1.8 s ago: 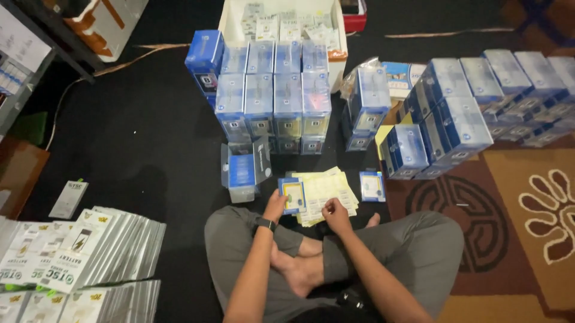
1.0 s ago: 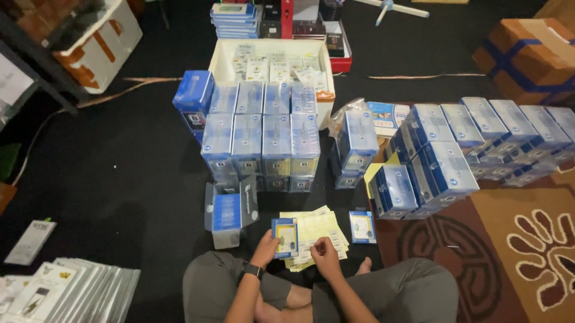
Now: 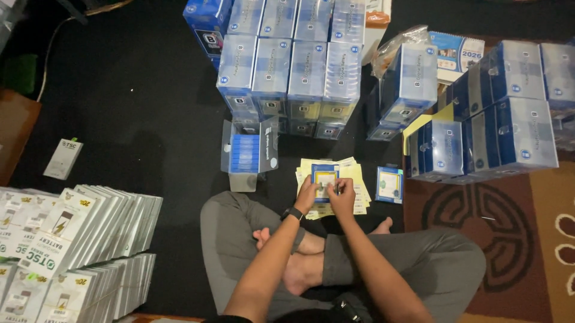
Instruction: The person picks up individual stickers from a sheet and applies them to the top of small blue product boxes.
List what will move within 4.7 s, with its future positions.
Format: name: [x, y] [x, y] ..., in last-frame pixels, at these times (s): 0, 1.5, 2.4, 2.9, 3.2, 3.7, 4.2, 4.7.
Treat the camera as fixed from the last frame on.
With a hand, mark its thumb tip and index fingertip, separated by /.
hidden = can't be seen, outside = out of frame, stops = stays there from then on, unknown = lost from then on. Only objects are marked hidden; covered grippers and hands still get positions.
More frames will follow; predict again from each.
small blue battery pack: [324, 182] [328, 184] [326, 190] [291, 182] [236, 131] [235, 126] hidden hidden
left hand: [323, 182]/[315, 171] [323, 183]/[325, 178] [323, 189]/[323, 185] [276, 192]/[282, 177] [227, 140]/[225, 126] [228, 130]/[230, 118] [238, 133]/[242, 128] [243, 138]/[243, 128]
right hand: [330, 184]/[341, 186] [328, 184]/[341, 189] [330, 183]/[334, 177] [299, 188]/[293, 177] [246, 137]/[239, 128] [247, 131]/[243, 125] [251, 129]/[254, 135] [310, 155]/[307, 146]

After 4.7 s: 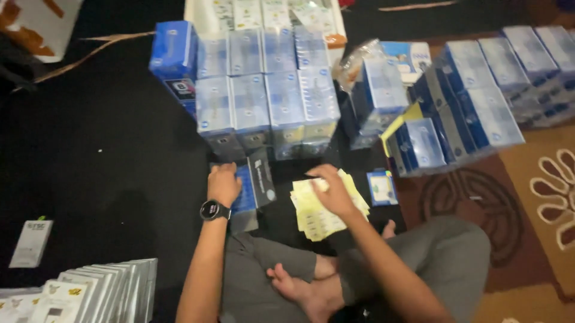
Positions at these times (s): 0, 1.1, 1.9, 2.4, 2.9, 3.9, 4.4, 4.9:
small blue battery pack: [382, 188] [376, 185] [325, 198] [309, 193] [303, 192] [307, 195] stops
left hand: [239, 178]/[235, 168] [332, 217]/[332, 217] [324, 208]/[320, 199] [307, 204]/[304, 190] [301, 201]/[299, 192] [307, 204]/[306, 198] [308, 203]/[306, 197] [308, 209]/[307, 201]
right hand: [313, 181]/[308, 174] [365, 196]/[389, 182] [324, 222]/[335, 187] [344, 201]/[343, 181] [361, 197]/[360, 192] [359, 195]/[359, 193] [360, 196]/[360, 194] [358, 200]/[362, 199]

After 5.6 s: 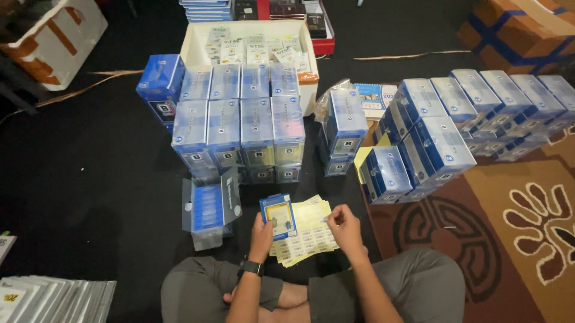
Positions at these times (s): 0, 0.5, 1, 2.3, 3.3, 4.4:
small blue battery pack: [279, 217] [285, 215] [285, 213] [289, 211] [290, 212] [296, 223]
small white sticker: [326, 219] [313, 223] [313, 220] [293, 214] [292, 212] hidden
left hand: [276, 225]/[276, 217] [284, 224]/[282, 217] [285, 221]/[271, 204] [282, 220]/[278, 202] [282, 221]/[278, 203] [289, 215]/[291, 216]
right hand: [331, 219]/[334, 218] [316, 222]/[320, 220] [311, 221]/[319, 219] [291, 217]/[301, 219] [290, 215]/[306, 214] [298, 217]/[297, 213]

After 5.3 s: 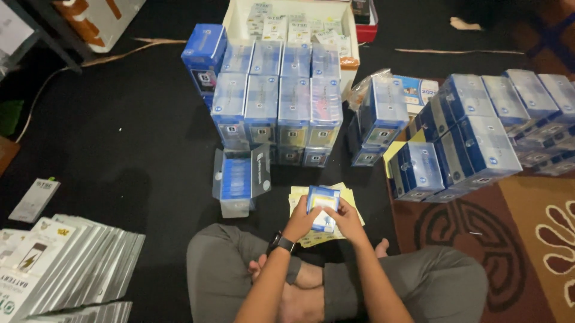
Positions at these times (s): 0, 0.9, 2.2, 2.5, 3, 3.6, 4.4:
small blue battery pack: [323, 209] [245, 146] [231, 149] [232, 150] [233, 156] hidden hidden
blue display box with clear lid: [237, 180] [237, 180] [231, 170] [234, 175] [234, 177] [235, 179] [242, 183]
left hand: [322, 206]/[317, 200] [227, 155]/[220, 141] [250, 170]/[244, 161] [251, 175]/[241, 163] [235, 173]/[232, 159] [240, 180]/[235, 162] [230, 193]/[235, 187]
right hand: [321, 208]/[324, 197] [255, 152]/[249, 142] [241, 144]/[243, 146] [238, 157]/[242, 151] [243, 164]/[238, 154] [243, 170]/[242, 165] [241, 217]/[258, 185]

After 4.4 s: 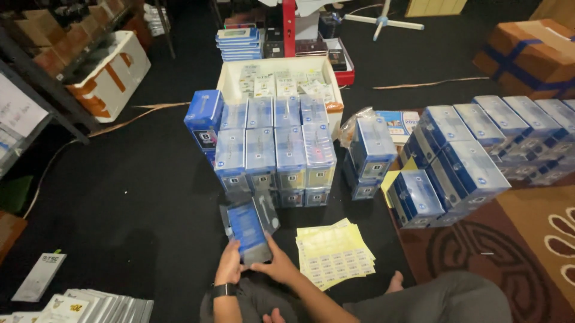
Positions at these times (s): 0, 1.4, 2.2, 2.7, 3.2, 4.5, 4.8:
blue display box with clear lid: [248, 230] [293, 231] [320, 241] stops
left hand: [237, 241]/[241, 234] [272, 238]/[264, 226] [281, 236]/[286, 235] [292, 232]/[295, 223] [302, 235]/[295, 221] [287, 240]/[292, 227] [298, 254]/[299, 237]
right hand: [251, 265]/[264, 229] [299, 258]/[314, 214] [358, 244]/[351, 233] [355, 230]/[346, 223] [336, 239]/[344, 222] [355, 258]/[354, 232] [340, 261]/[341, 239]

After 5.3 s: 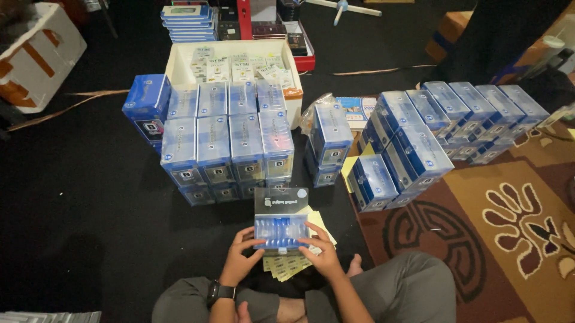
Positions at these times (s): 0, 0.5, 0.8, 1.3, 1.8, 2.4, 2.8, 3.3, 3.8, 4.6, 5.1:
left hand: [263, 249]/[267, 242] [264, 251]/[276, 243] [263, 248]/[265, 233] [260, 237]/[263, 230] [259, 238]/[265, 226] [259, 242]/[262, 238] [266, 238]/[248, 220] [272, 239]/[264, 218] [266, 236]/[264, 219] [267, 236]/[263, 219] [274, 241]/[267, 220]
right hand: [300, 247]/[296, 241] [297, 250]/[289, 242] [310, 245]/[302, 231] [309, 240]/[298, 230] [303, 239]/[298, 227] [307, 242]/[307, 227] [303, 236]/[319, 215] [298, 239]/[300, 217] [301, 235]/[315, 205] [302, 235]/[302, 217] [291, 243]/[286, 231]

